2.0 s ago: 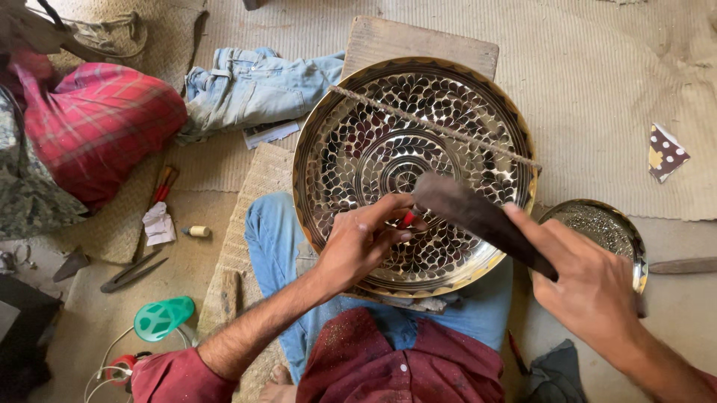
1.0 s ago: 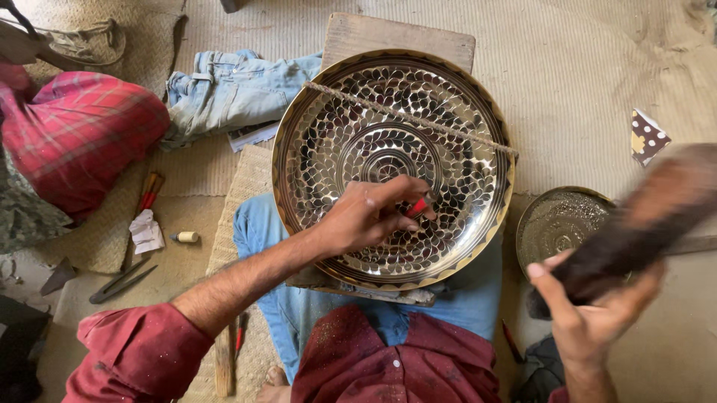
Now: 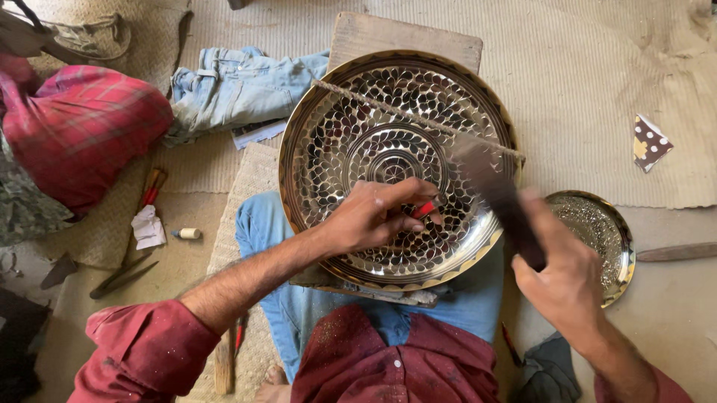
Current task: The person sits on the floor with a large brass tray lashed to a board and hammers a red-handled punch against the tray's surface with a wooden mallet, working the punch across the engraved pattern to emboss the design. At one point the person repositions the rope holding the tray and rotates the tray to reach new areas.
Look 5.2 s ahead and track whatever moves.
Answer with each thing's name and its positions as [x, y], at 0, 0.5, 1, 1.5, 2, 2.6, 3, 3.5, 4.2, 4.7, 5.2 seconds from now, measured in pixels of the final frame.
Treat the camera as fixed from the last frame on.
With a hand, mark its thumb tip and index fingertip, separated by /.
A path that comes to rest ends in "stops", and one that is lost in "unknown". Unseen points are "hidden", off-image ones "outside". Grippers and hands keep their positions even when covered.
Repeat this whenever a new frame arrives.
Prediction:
dark wooden mallet: [501, 201] [500, 197] [474, 207] [545, 189] [508, 206] [517, 203] [511, 202] [474, 214] [593, 203] [468, 225] [520, 213]
red-handled punch: [425, 209] [421, 210] [421, 209] [416, 211] [418, 213] [418, 215] [417, 213] [415, 213] [407, 215] stops
left hand: [422, 225]/[435, 192] [419, 225]/[430, 192] [420, 223]/[429, 190] [411, 219]/[428, 193] [413, 228]/[432, 197] [414, 231]/[431, 198] [411, 229]/[430, 198] [410, 226]/[427, 196] [405, 229]/[421, 200] stops
right hand: [517, 256]/[537, 186] [518, 248]/[528, 182] [517, 243]/[525, 180] [529, 239]/[582, 183] [507, 255]/[527, 196] [510, 256]/[533, 192] [511, 253]/[527, 190] [511, 255]/[519, 193] [514, 251]/[571, 201] [501, 269]/[507, 213] [500, 271]/[516, 210]

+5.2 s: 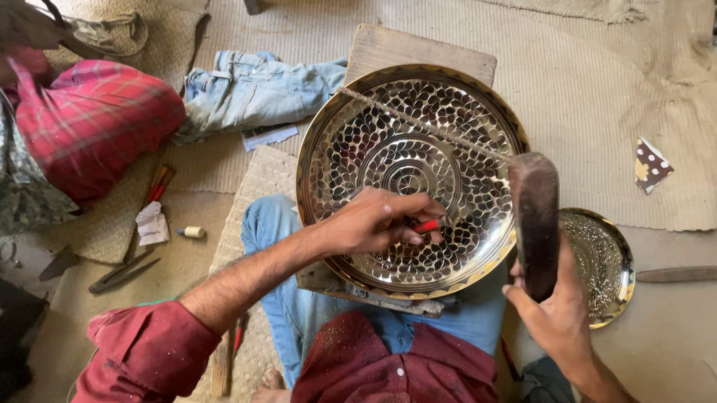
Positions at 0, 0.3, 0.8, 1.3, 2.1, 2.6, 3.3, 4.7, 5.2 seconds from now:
dark wooden mallet: [537, 227] [491, 237] [531, 224] [526, 248] [649, 248] [545, 195] [514, 192] [600, 197] [513, 213]
red-handled punch: [427, 226] [426, 226] [426, 225] [415, 181] [447, 199] [446, 201] [446, 200] [443, 206] [442, 206]
left hand: [423, 240]/[443, 214] [421, 241]/[434, 215] [420, 239]/[440, 211] [418, 199]/[431, 174] [443, 213]/[455, 183] [443, 214]/[455, 187] [439, 212]/[461, 183] [437, 224]/[460, 188] [436, 226]/[458, 191]
right hand: [514, 284]/[534, 224] [522, 282]/[530, 224] [520, 279]/[544, 218] [511, 285]/[554, 242] [565, 272]/[631, 252] [544, 249]/[566, 182] [553, 239]/[548, 170] [546, 247]/[584, 198] [534, 255]/[543, 196]

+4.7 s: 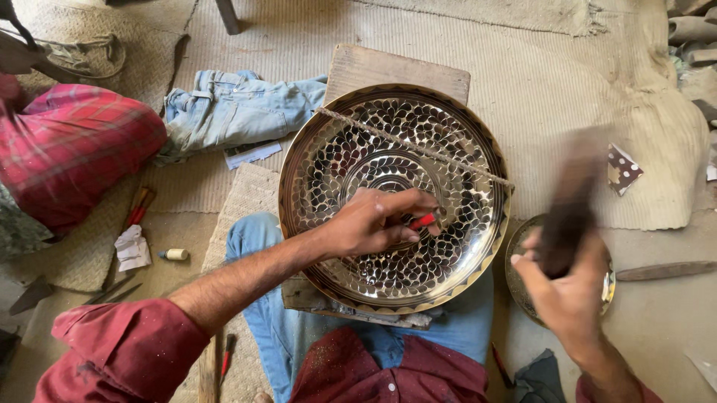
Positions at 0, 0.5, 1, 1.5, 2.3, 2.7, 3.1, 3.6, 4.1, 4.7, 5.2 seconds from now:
dark wooden mallet: [571, 207] [492, 225] [544, 212] [489, 225] [615, 231] [506, 232] [484, 234] [531, 224] [495, 233] [609, 243] [467, 236]
red-handled punch: [423, 222] [423, 222] [422, 223] [422, 222] [419, 225] [418, 227] [416, 226] [417, 225] [416, 221] [408, 225] [407, 226]
left hand: [419, 240]/[439, 203] [418, 241]/[437, 206] [416, 242]/[431, 207] [418, 240]/[439, 207] [413, 244]/[434, 210] [411, 243]/[433, 212] [408, 243]/[427, 215] [410, 240]/[429, 216] [410, 238]/[429, 210] [405, 239]/[427, 215] [404, 238]/[431, 216]
right hand: [525, 258]/[556, 209] [515, 264]/[518, 208] [514, 268]/[526, 207] [524, 269]/[527, 207] [522, 261]/[578, 225] [505, 276]/[527, 219] [514, 273]/[516, 221] [510, 277]/[521, 229] [513, 274]/[525, 217] [514, 268]/[572, 232] [491, 276]/[521, 222]

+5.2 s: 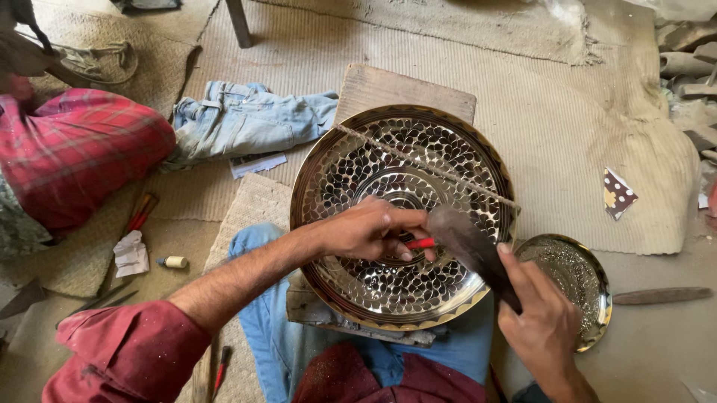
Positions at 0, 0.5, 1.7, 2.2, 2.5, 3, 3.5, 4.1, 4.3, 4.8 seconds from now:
dark wooden mallet: [476, 255] [510, 250] [508, 261] [480, 276] [524, 281] [493, 279] [512, 281] [491, 266] [563, 302] [556, 325]
red-handled punch: [420, 243] [420, 244] [418, 243] [414, 247] [416, 248] [416, 248] [416, 248] [419, 232] [424, 189] [473, 210]
left hand: [416, 255]/[444, 234] [413, 259]/[440, 235] [408, 254]/[436, 234] [407, 261]/[439, 239] [405, 263]/[436, 239] [404, 260]/[436, 243] [404, 259]/[437, 241] [412, 239]/[439, 222] [420, 203]/[441, 181] [464, 223]/[498, 200]
right hand: [499, 295]/[531, 243] [502, 295]/[525, 241] [510, 294]/[547, 254] [497, 318]/[519, 269] [494, 326]/[520, 276] [506, 320]/[521, 272] [503, 318]/[536, 266] [507, 318]/[524, 267] [508, 314]/[557, 292] [499, 328]/[526, 324]

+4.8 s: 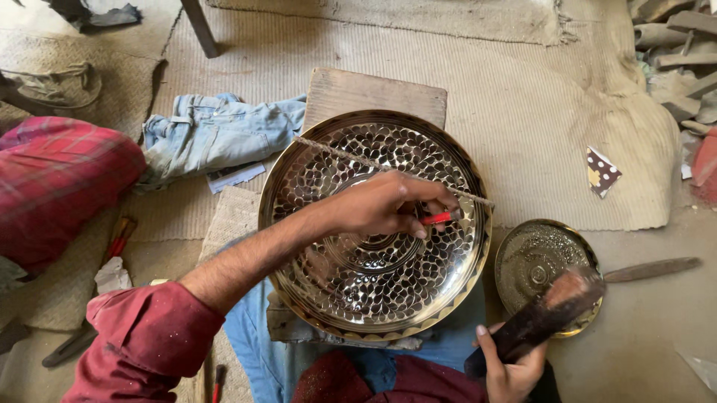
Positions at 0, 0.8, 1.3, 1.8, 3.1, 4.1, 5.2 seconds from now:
dark wooden mallet: [538, 321] [572, 319] [569, 311] [493, 271] [525, 250] [541, 231] [545, 205]
red-handled punch: [438, 218] [438, 227] [438, 229] [434, 230] [434, 222] [433, 212] [434, 204]
left hand: [430, 232]/[462, 207] [424, 243]/[464, 223] [426, 241]/[466, 224] [425, 240]/[461, 224] [425, 232]/[461, 210] [424, 227]/[459, 199] [426, 222]/[453, 194]
right hand: [482, 329]/[509, 322] [499, 319]/[566, 313] [504, 311]/[569, 304] [495, 309]/[539, 274] [501, 288]/[540, 236] [506, 276]/[544, 223] [513, 258]/[533, 204]

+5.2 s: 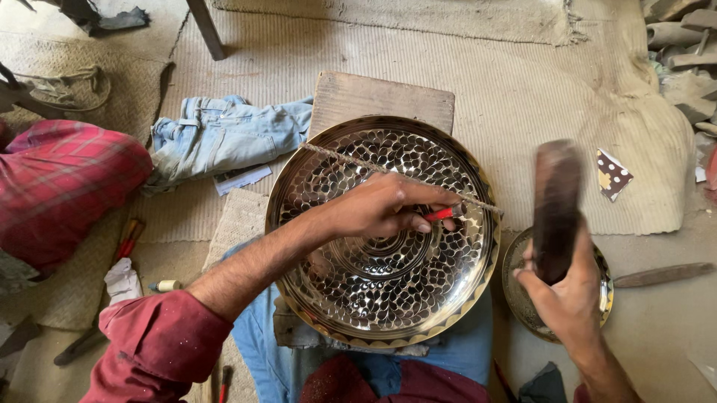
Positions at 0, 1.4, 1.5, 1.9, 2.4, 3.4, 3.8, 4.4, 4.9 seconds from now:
dark wooden mallet: [556, 215] [522, 202] [539, 197] [557, 194] [501, 199] [556, 176] [612, 197] [534, 172] [485, 184]
red-handled punch: [441, 214] [437, 208] [438, 207] [437, 207] [435, 205] [422, 186] [430, 191] [428, 190] [426, 186]
left hand: [433, 232]/[461, 204] [429, 223]/[456, 194] [430, 225]/[456, 193] [429, 224]/[455, 193] [429, 222]/[456, 191] [422, 202]/[439, 160] [428, 209]/[450, 172] [425, 209]/[447, 171] [424, 205]/[443, 164]
right hand: [522, 268]/[543, 214] [522, 250]/[545, 188] [519, 250]/[549, 183] [516, 247]/[540, 180] [515, 242]/[537, 193] [509, 221]/[546, 163] [560, 257]/[590, 191] [529, 235]/[540, 169] [528, 230]/[526, 163]

